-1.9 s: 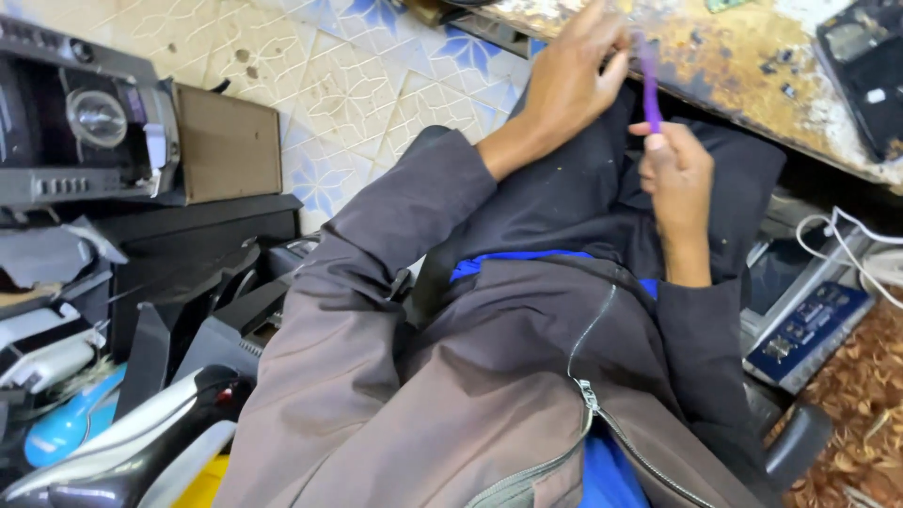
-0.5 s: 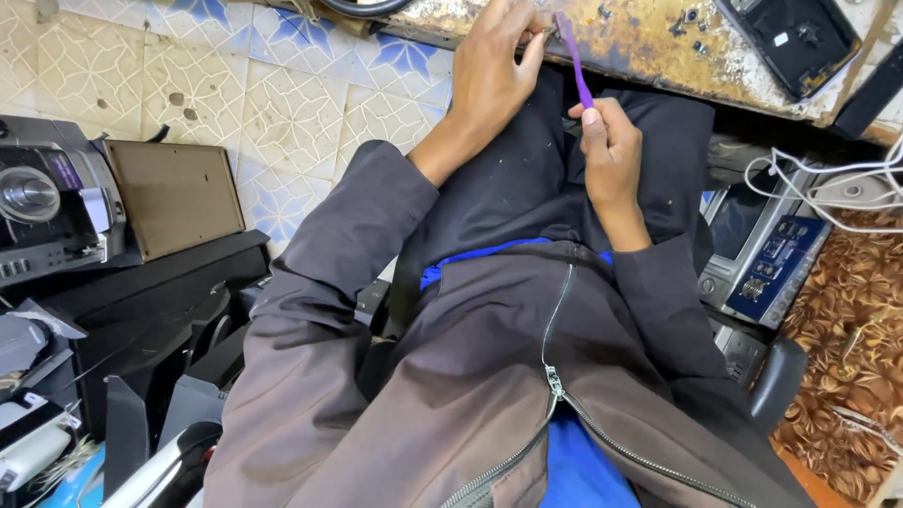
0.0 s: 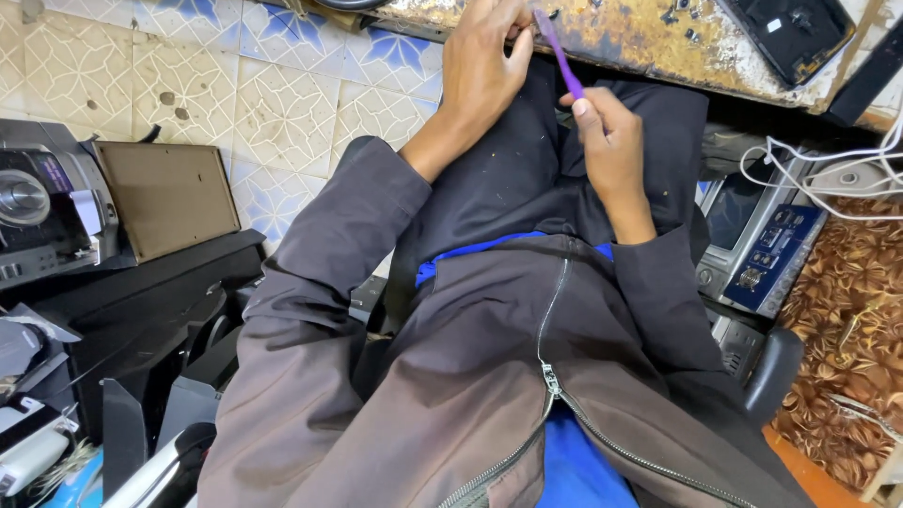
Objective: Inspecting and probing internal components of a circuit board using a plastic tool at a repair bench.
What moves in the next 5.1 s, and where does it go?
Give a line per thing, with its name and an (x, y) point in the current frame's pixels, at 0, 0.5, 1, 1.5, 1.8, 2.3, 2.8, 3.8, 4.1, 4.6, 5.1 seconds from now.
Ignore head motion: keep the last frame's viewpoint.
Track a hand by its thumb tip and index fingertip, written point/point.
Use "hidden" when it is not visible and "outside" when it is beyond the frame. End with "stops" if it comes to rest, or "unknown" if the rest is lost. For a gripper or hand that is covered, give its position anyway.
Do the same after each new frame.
right hand: (581, 99)/(566, 99) (589, 97)/(579, 89) (585, 99)/(571, 91) (578, 102)/(563, 95) (568, 107)/(552, 105) (569, 108)/(557, 104) (580, 103)/(565, 101) (581, 100)/(560, 106) (578, 97)/(554, 114) (577, 99)/(562, 103) (573, 97)/(568, 97)

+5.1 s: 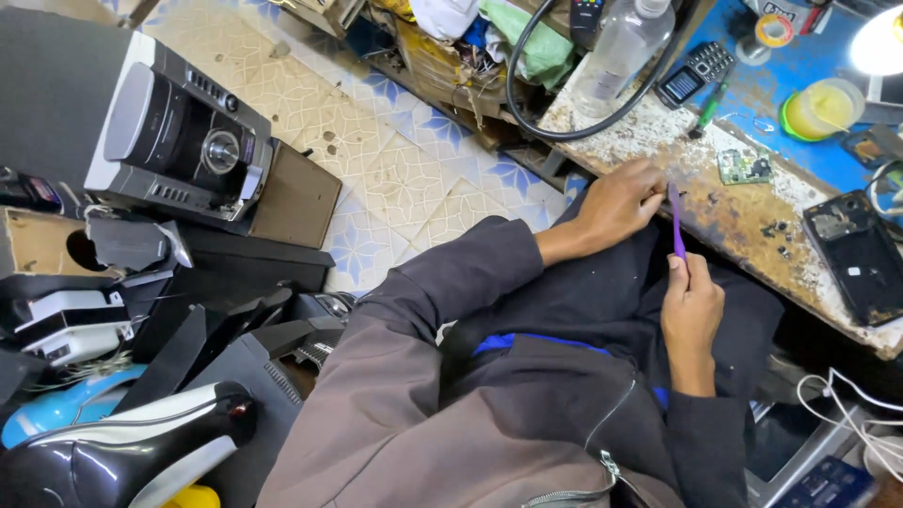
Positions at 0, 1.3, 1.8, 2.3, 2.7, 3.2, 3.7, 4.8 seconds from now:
purple toothbrush: (677, 230) (682, 229) (676, 233) (674, 232) (677, 228) (684, 225) (738, 240) (784, 274)
small green circuit board: hidden hidden hidden hidden hidden hidden (683, 190) (718, 278)
left hand: (661, 198)/(656, 194) (661, 202)/(656, 198) (654, 195)/(647, 202) (655, 195)/(650, 201) (657, 194)/(652, 201) (664, 201)/(662, 195) (666, 191)/(661, 199) (704, 267)/(706, 295)
right hand: (677, 259)/(672, 258) (682, 258)/(677, 254) (676, 262)/(660, 265) (670, 260)/(656, 262) (674, 260)/(665, 259) (680, 257)/(679, 256) (725, 268)/(715, 263) (737, 280)/(712, 302)

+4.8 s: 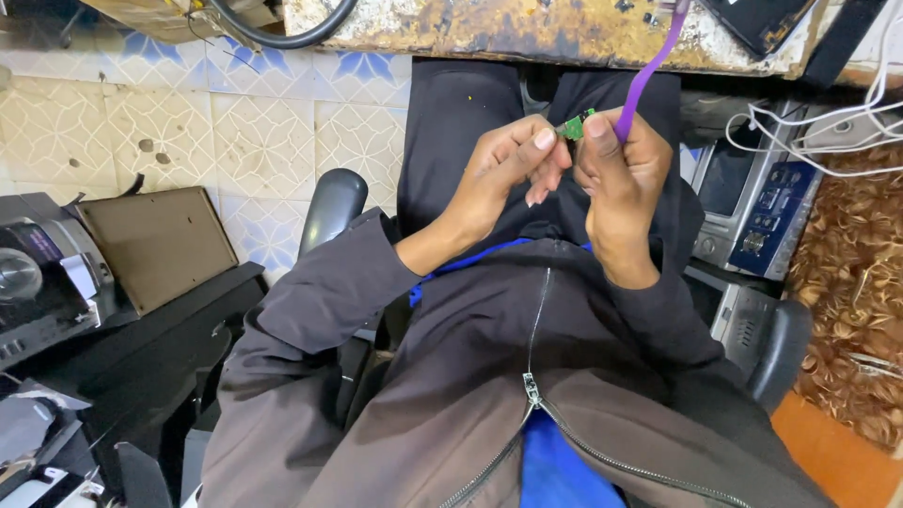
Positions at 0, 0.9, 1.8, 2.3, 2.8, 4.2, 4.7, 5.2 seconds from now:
purple toothbrush: (643, 78) (575, 97) (560, 92) (606, 66) outside outside outside outside
small green circuit board: (574, 127) (531, 81) (524, 79) (515, 57) hidden outside stops
left hand: (548, 132)/(570, 157) (513, 99)/(511, 124) (511, 93)/(500, 122) (501, 68)/(483, 97) outside outside outside outside
right hand: (596, 116)/(584, 154) (590, 141)/(564, 157) (583, 130)/(573, 146) (623, 107)/(603, 125) outside outside unknown

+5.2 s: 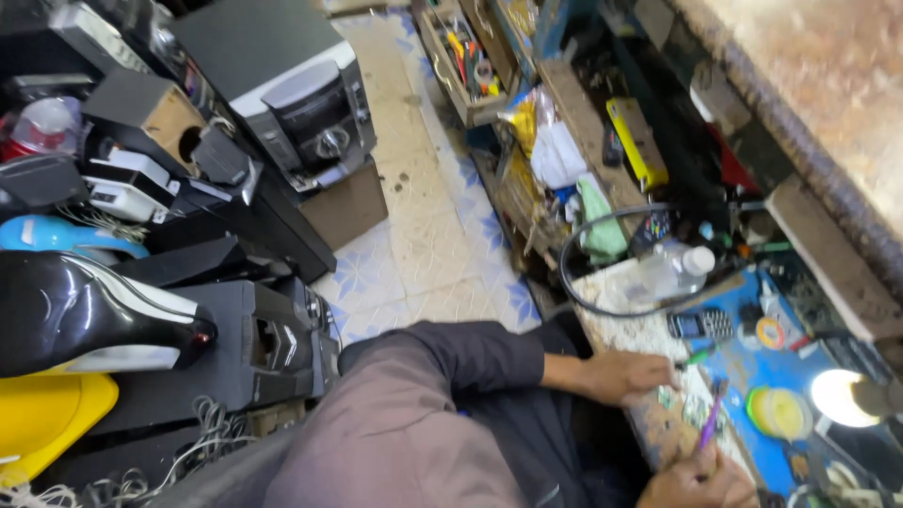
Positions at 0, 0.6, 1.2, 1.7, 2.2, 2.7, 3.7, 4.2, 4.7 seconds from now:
left hand: (654, 394)/(679, 389) (644, 381)/(650, 396) stops
right hand: (716, 440)/(717, 453) (720, 474)/(723, 448) (717, 479)/(724, 447) (715, 473)/(724, 446) (717, 470)/(721, 444) (718, 471)/(718, 444) (712, 470)/(719, 442) (714, 468)/(720, 440) (720, 452)/(714, 437)

